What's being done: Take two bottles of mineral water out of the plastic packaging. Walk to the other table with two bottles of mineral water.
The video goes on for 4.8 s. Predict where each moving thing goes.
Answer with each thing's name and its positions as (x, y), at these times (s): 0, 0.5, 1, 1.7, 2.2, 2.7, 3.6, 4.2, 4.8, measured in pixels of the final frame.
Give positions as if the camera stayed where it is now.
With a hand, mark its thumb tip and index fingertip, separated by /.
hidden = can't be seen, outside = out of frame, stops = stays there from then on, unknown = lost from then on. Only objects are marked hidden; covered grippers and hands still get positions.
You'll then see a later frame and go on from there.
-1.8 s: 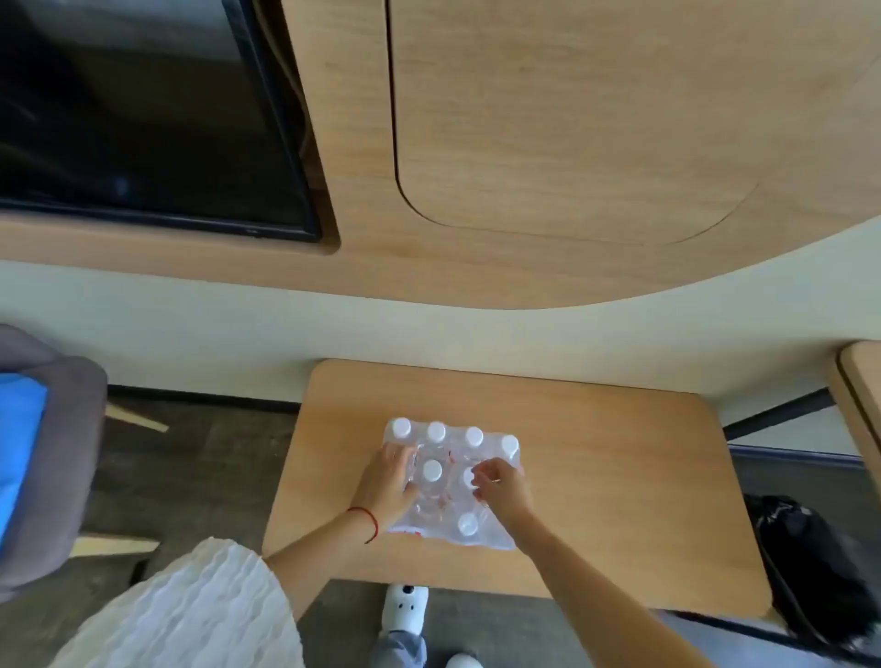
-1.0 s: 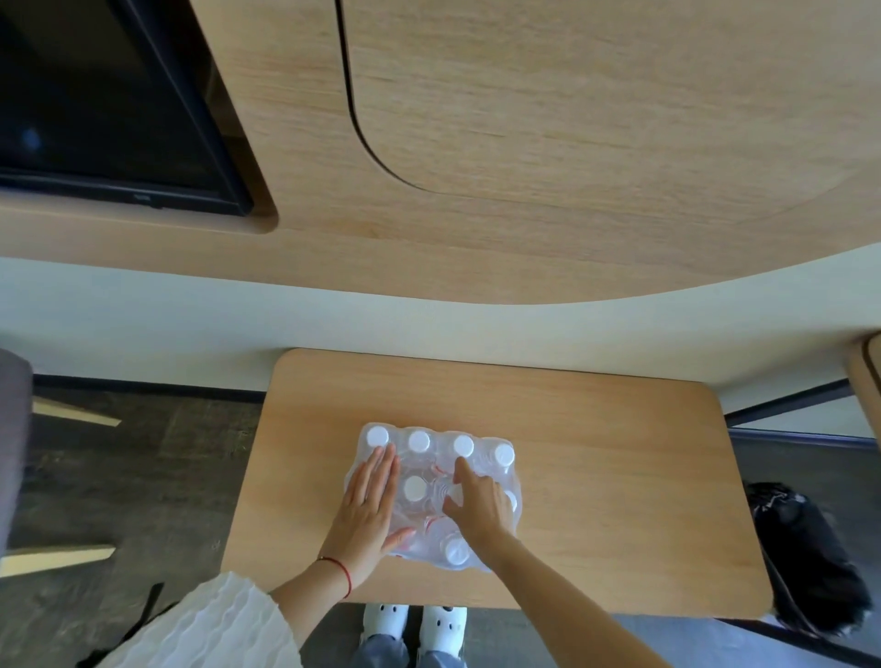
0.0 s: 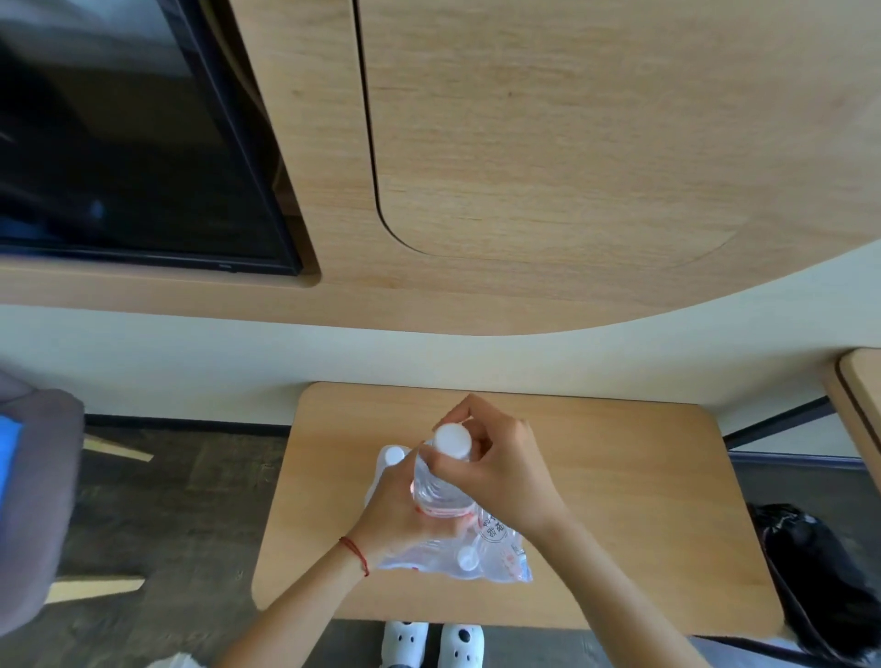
clear water bottle with white cap and red-white label: (445, 488) (392, 485) (388, 484) (513, 450) outside outside hidden outside outside
clear water bottle with white cap and red-white label: (429, 512) (429, 512) (448, 509) (659, 514) outside hidden hidden hidden outside
left hand: (475, 517)/(464, 462) (425, 500)/(407, 456) (417, 503)/(403, 455) (555, 475)/(550, 433) outside outside unknown
right hand: (422, 454)/(445, 439) (426, 521)/(422, 489) (441, 509)/(442, 479) (776, 396)/(706, 408) outside unknown

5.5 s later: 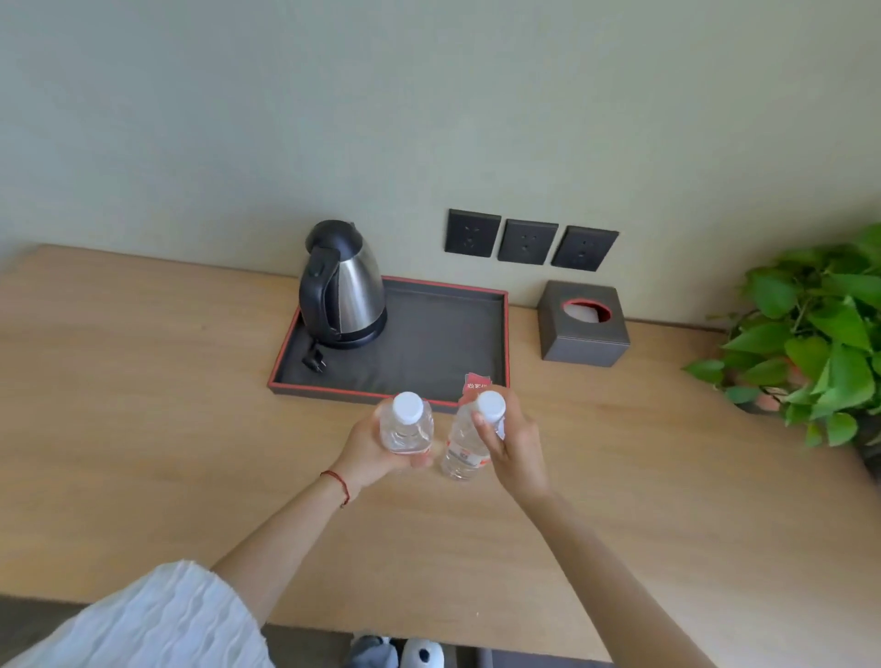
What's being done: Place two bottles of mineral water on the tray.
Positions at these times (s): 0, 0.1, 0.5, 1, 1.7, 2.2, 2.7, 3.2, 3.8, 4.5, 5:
clear water bottle with white cap and red-white label: (406, 428) (411, 424) (412, 427) (410, 428) (417, 415) (417, 412) (385, 356) (434, 272) (443, 265) stops
clear water bottle with white cap and red-white label: (472, 439) (473, 435) (470, 434) (470, 422) (469, 278) (473, 270) stops
left hand: (431, 461)/(415, 411) (433, 460)/(418, 407) (437, 457)/(424, 386) (447, 410)/(434, 400) (430, 408)/(425, 407) (436, 408)/(428, 399) (414, 317)/(382, 307) (449, 249)/(432, 236) (440, 237)/(449, 236) (437, 228)/(460, 217) (439, 243)/(454, 207)
right hand: (472, 408)/(474, 394) (474, 404)/(472, 393) (466, 413)/(471, 393) (473, 370)/(497, 371) (476, 245)/(482, 237) (480, 235)/(479, 224) (483, 238)/(480, 228) stops

